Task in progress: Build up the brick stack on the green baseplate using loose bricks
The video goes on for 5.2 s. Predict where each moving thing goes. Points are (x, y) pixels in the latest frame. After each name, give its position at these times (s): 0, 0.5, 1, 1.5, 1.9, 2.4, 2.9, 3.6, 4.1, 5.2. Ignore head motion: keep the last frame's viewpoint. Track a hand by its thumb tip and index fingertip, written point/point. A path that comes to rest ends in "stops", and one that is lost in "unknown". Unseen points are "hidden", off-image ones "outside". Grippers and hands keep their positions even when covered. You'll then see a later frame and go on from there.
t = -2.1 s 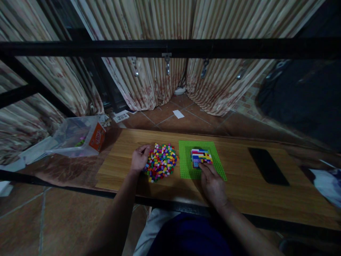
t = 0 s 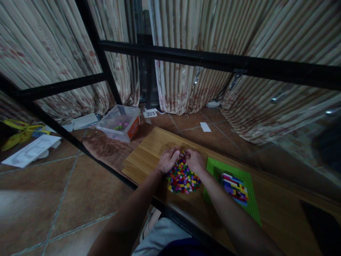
small white brick: hidden (198, 165) (207, 178) (203, 184) (198, 174) (197, 173) (199, 174) (194, 172) hidden hidden
right hand: (187, 155)/(183, 152) (199, 164)/(197, 166) (208, 179)/(205, 176) (204, 183)/(200, 180) (196, 175)/(194, 172) (195, 174)/(192, 170) (199, 176)/(196, 174) (195, 172)/(193, 169) (199, 178)/(198, 175) (204, 176)/(201, 172)

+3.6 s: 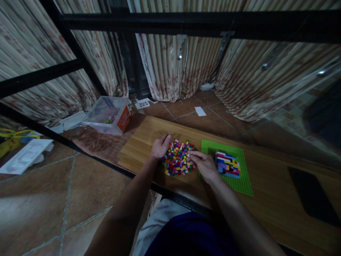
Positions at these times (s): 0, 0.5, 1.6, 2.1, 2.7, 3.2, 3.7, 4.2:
right hand: (189, 155)/(188, 153) (192, 160)/(192, 157) (197, 157)/(195, 154) (185, 150)/(183, 149) (201, 156)/(197, 154) (197, 158)/(191, 152) (191, 157)/(189, 157) (192, 157)/(189, 157)

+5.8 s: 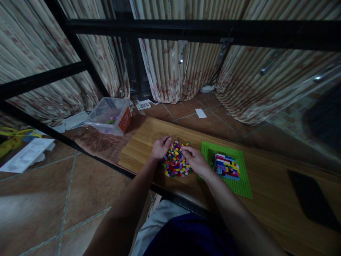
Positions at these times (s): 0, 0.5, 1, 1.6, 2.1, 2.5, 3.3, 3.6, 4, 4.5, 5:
small white brick: hidden (188, 155) (184, 151) stops
left hand: (171, 139)/(173, 137) (171, 139)/(172, 138) (171, 139)/(172, 138) (171, 139)/(173, 138) (170, 138)/(173, 138) (170, 138)/(173, 139) (170, 138)/(173, 141) stops
right hand: (182, 152)/(178, 149) (186, 156)/(184, 153) (183, 150)/(181, 150) (179, 153)/(177, 151) (180, 152)/(178, 151) (181, 151)/(180, 150) (180, 151)/(180, 150) (179, 150)/(180, 149) (180, 150)/(180, 149) (180, 150)/(179, 149) (180, 153)/(175, 151)

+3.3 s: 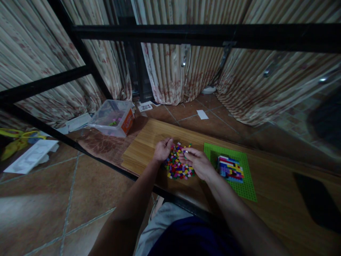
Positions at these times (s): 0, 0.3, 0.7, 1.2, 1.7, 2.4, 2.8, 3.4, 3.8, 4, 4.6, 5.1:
light blue brick: hidden hidden hidden hidden hidden hidden hidden (181, 160) (217, 188) (242, 193) (245, 198) (202, 184)
left hand: (172, 140)/(176, 142) (172, 140)/(175, 143) (172, 139)/(175, 145) (172, 140)/(175, 146) (172, 139)/(175, 145) (164, 135)/(171, 138) (153, 133)/(164, 133) (168, 136)/(173, 138) (170, 137)/(173, 142) stops
right hand: (183, 153)/(183, 151) (182, 152)/(182, 151) (182, 151)/(182, 151) (183, 152)/(182, 151) (182, 155)/(177, 152) (178, 155)/(172, 153) (168, 160)/(165, 156) (182, 163)/(178, 160) (219, 190)/(214, 185) (242, 196)/(238, 188) (246, 201)/(241, 193) (204, 186)/(200, 181)

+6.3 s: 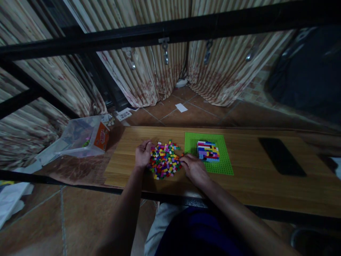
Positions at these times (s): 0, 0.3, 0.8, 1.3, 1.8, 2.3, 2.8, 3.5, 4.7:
small purple brick: hidden (189, 164) (217, 160) (207, 155) (208, 155) (210, 153) (211, 152) (213, 152) hidden
right hand: (182, 162)/(178, 164) (189, 165)/(188, 165) (219, 163)/(215, 160) (209, 157)/(207, 155) (208, 156)/(208, 152) (211, 154)/(210, 151) (209, 154)/(209, 151) (216, 153)/(214, 151) (182, 158)/(179, 160)

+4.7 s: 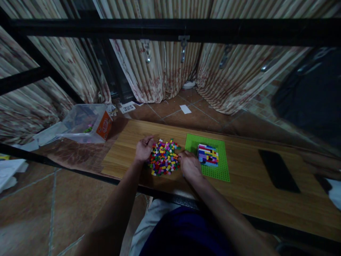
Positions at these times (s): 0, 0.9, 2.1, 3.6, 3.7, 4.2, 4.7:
right hand: (181, 157)/(177, 159) (209, 166)/(206, 164) (205, 160)/(204, 160) (184, 173)/(183, 169) (180, 174)/(180, 167) (177, 166)/(175, 162) (169, 168)/(164, 166)

